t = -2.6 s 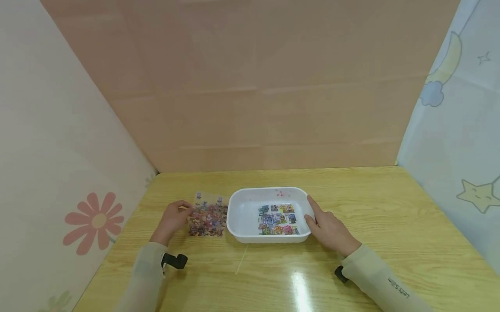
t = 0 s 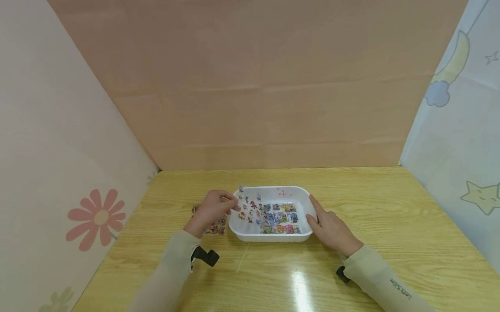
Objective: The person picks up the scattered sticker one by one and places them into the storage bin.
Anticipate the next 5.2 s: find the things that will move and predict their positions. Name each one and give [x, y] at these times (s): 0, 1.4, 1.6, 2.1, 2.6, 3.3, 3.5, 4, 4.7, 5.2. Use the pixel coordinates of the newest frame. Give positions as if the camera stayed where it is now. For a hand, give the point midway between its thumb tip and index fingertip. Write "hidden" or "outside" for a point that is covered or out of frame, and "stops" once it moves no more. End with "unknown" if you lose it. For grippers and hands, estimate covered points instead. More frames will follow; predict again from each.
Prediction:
clear sticker sheet with small cartoon figures: [255, 211] [272, 218] stops
left hand: [240, 204] [259, 212] [259, 213] [260, 213] [262, 213] [227, 201] [217, 205] [208, 216] stops

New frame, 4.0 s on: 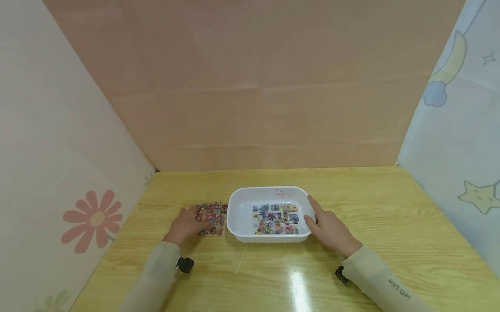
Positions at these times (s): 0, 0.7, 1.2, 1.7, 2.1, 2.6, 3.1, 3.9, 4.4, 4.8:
clear sticker sheet with pink characters: [209, 218] [209, 218] [208, 219] [208, 219] [208, 218] [208, 217] [209, 218] [209, 219] [208, 209] [204, 198]
left hand: [206, 217] [206, 219] [206, 219] [206, 220] [206, 222] [208, 228] [203, 218] [199, 214] [194, 210] [190, 201]

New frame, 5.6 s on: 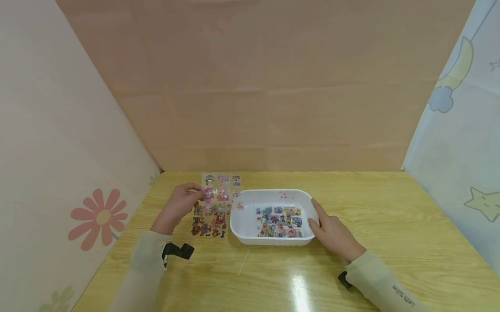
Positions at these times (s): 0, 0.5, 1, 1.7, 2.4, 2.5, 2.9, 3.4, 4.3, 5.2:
clear sticker sheet with pink characters: [220, 194] [245, 210] [261, 214] [269, 219] [271, 221] [272, 221] stops
left hand: [207, 193] [235, 198] [249, 200] [255, 201] [261, 221] [258, 221] [258, 221] [259, 222] [225, 199] [206, 220]

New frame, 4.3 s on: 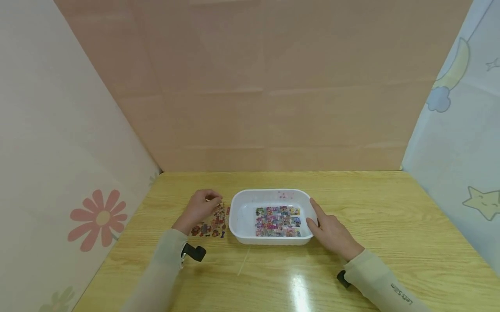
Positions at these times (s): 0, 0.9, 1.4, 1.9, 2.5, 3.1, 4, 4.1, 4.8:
clear sticker sheet with puppies and bones: [209, 222] [210, 220] [209, 221] [209, 220] [210, 220] [210, 220] [213, 221] [213, 221] [209, 211]
left hand: [224, 200] [205, 220] [205, 222] [204, 222] [206, 224] [203, 219] [203, 219] [202, 218] [193, 211]

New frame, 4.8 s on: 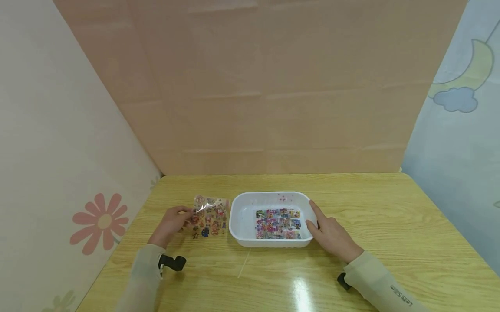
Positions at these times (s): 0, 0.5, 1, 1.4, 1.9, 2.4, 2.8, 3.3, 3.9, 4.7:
clear sticker sheet with puppies and bones: [209, 213] [206, 204] [213, 199] [225, 201] [241, 210] [252, 215] [262, 218] [269, 220] [270, 221] [276, 223]
left hand: [194, 214] [190, 206] [198, 202] [210, 203] [228, 209] [241, 211] [250, 215] [258, 219] [258, 223] [254, 212]

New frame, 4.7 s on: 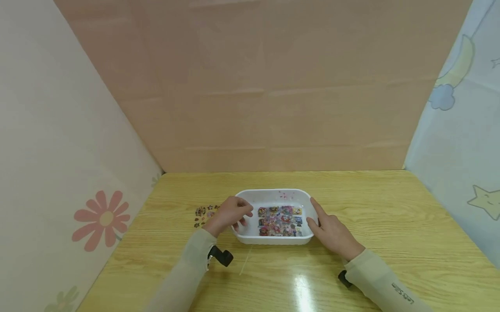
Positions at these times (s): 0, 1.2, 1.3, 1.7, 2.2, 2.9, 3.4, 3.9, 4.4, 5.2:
clear sticker sheet with blue and pink cartoons: [209, 218] [210, 218] [210, 218] [210, 218] [213, 216] [213, 218] [215, 221] [210, 214] [211, 204] [226, 201]
left hand: [255, 210] [204, 221] [205, 220] [206, 220] [208, 221] [204, 225] [202, 224] [197, 217] [195, 206] [211, 204]

